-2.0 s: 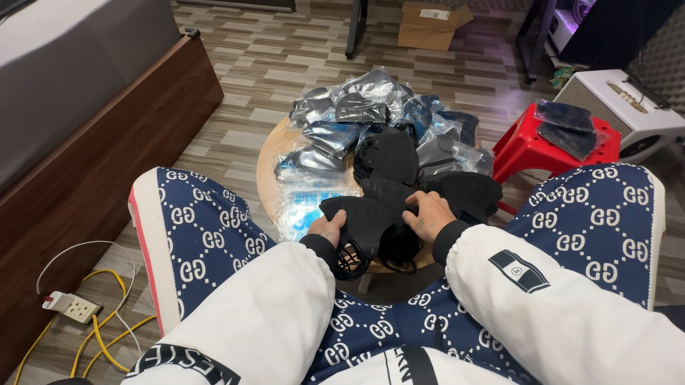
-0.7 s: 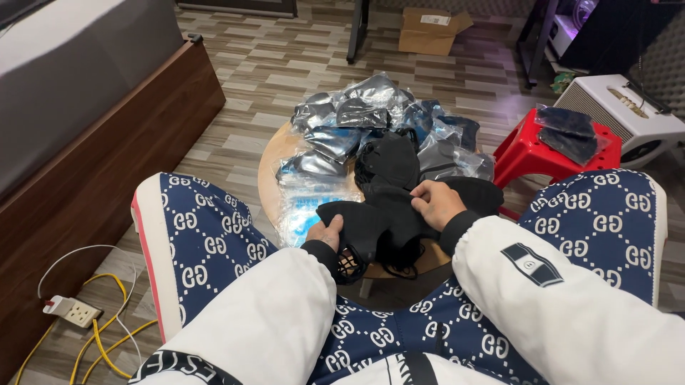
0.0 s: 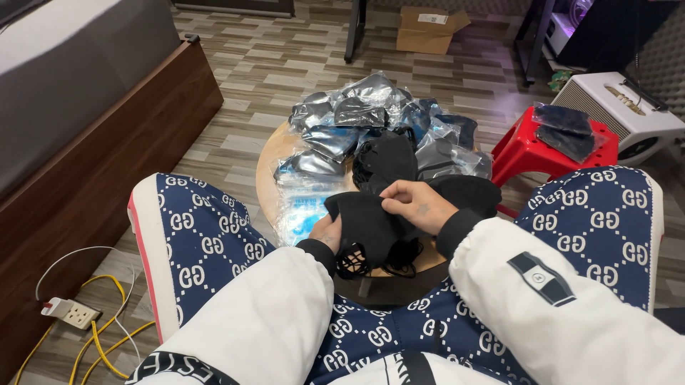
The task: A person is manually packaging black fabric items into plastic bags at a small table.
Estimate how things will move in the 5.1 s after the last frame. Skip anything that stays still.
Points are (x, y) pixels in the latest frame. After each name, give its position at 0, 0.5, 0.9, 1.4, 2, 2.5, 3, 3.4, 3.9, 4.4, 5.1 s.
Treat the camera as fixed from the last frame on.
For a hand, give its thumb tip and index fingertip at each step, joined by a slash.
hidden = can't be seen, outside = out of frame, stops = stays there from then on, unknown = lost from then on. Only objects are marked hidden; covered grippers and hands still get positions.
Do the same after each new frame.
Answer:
stack of black fabric masks: (351, 233) (363, 236) (364, 232) (370, 228) (360, 226) (355, 223) (354, 224) (351, 223) (330, 214) (356, 234) (367, 231)
black fabric mask: hidden hidden hidden hidden (390, 203) (390, 203) (390, 203) (395, 207) (401, 201) (374, 222) (374, 221)
left hand: (353, 206)/(345, 213) (353, 189)/(349, 215) (360, 201)/(353, 210) (342, 187)/(357, 180) (339, 217)/(336, 220) (339, 213)/(328, 217) (341, 214)/(328, 220) (338, 215)/(326, 220) (313, 209)/(306, 215) (360, 206)/(358, 207) (372, 205)/(365, 211)
right hand: (382, 204)/(379, 202) (390, 205)/(394, 202) (388, 200)/(388, 207) (386, 202)/(379, 212) (396, 203)/(398, 205) (400, 221)/(405, 207) (402, 218)/(412, 199) (415, 196)/(415, 190) (421, 177)/(418, 175) (381, 203)/(384, 197) (382, 196)/(384, 204)

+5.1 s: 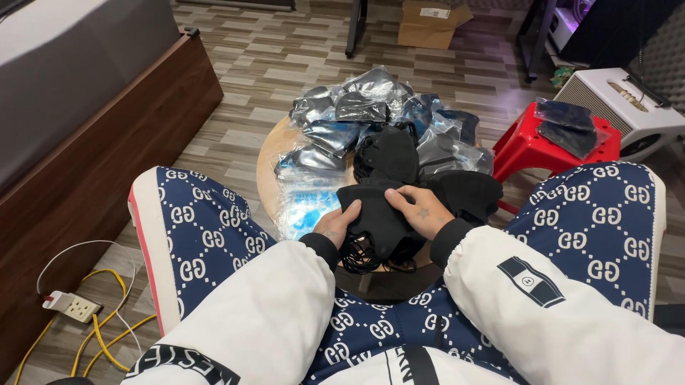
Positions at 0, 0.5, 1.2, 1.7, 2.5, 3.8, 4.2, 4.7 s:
stack of black fabric masks: (367, 226) (375, 226) (365, 227) (351, 220) (347, 219) (365, 230) (372, 228) (376, 221)
black fabric mask: hidden hidden hidden (391, 200) (391, 200) (379, 217) (378, 218) (377, 211)
left hand: (372, 199)/(365, 206) (352, 184)/(371, 179) (354, 210)/(343, 220) (336, 205)/(325, 215) (326, 208)/(315, 217) (359, 185)/(351, 209) (361, 195)/(355, 206) (345, 183)/(363, 178)
right hand: (382, 190)/(385, 198) (378, 192)/(376, 210) (392, 194)/(396, 204) (396, 217)/(398, 204) (403, 224)/(416, 202) (391, 206)/(397, 203) (389, 198)/(389, 210) (389, 198)/(382, 209)

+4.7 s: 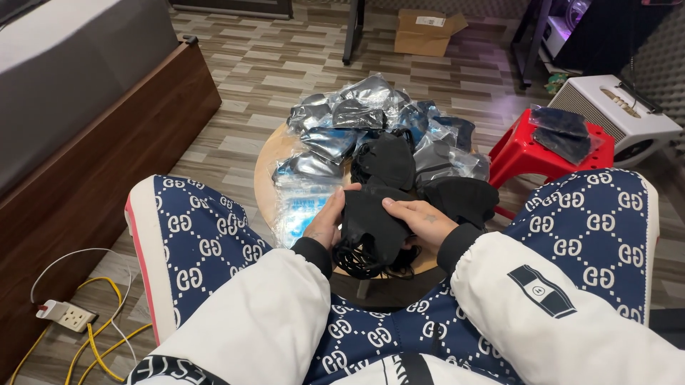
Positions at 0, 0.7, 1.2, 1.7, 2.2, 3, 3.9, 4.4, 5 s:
stack of black fabric masks: (372, 227) (371, 231) (353, 223) (355, 223) (351, 223) (348, 231) (368, 233) (368, 222) (374, 226)
black fabric mask: hidden hidden (390, 203) (390, 203) (397, 201) (375, 222) (373, 224) (370, 215) hidden
left hand: (341, 189)/(359, 183) (365, 215)/(356, 217) (332, 212)/(322, 216) (327, 213)/(318, 217) (336, 210)/(324, 215) (350, 208)/(343, 213) (363, 207)/(349, 216) (334, 183)/(351, 177) (344, 188)/(359, 188)
right hand: (385, 204)/(379, 215) (383, 199)/(385, 218) (401, 215)/(405, 199) (400, 217)/(414, 189) (414, 190)/(419, 182) (377, 207)/(375, 201) (383, 204)/(391, 198) (384, 197)/(378, 210) (379, 197)/(379, 209)

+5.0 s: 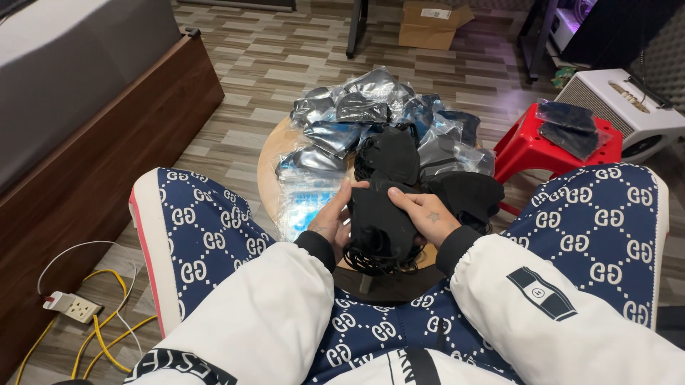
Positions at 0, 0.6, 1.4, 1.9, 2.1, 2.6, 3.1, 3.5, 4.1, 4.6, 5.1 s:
stack of black fabric masks: (380, 221) (386, 209) (408, 196) (407, 196) (407, 196) (408, 192) (431, 162) (421, 180) (403, 193) (395, 206) (395, 197)
clear plastic bag: hidden hidden (322, 213) (322, 213) (324, 213) (316, 185) (371, 199) (393, 217) (389, 212) (395, 207) (396, 193)
left hand: (349, 182)/(365, 183) (366, 207)/(359, 206) (313, 212)/(291, 207) (296, 199)/(294, 204) (311, 201)/(302, 197) (310, 166)/(297, 171) (372, 197)/(344, 187) (394, 214)/(385, 205) (382, 195)/(374, 190) (391, 193)/(361, 157) (386, 189)/(374, 182)
right hand: (385, 192)/(385, 205) (378, 200)/(382, 199) (417, 186)/(424, 186) (419, 188)/(422, 189) (418, 189)/(424, 188) (415, 186)/(419, 183) (439, 151)/(442, 145) (426, 186)/(415, 174) (418, 191)/(412, 182) (413, 205)/(406, 199) (399, 191)/(400, 188)

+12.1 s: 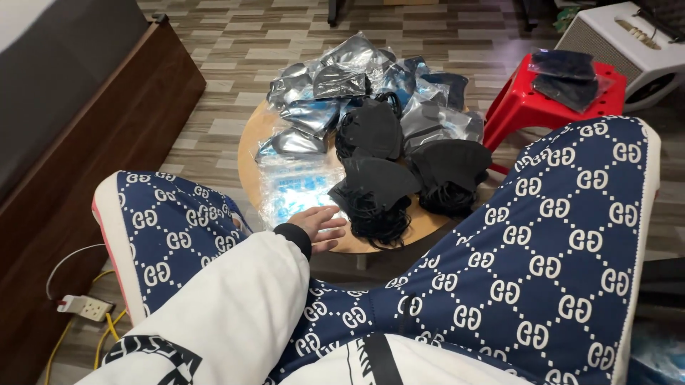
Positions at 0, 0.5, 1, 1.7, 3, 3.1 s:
bundle of blue-printed plastic bags: hidden hidden hidden (320, 144) (285, 176) (282, 177)
left hand: (333, 209)/(336, 209) (332, 194)/(337, 193) (319, 167)/(325, 163) (347, 141)/(336, 163) (268, 165)/(245, 156) (266, 168)/(252, 158)

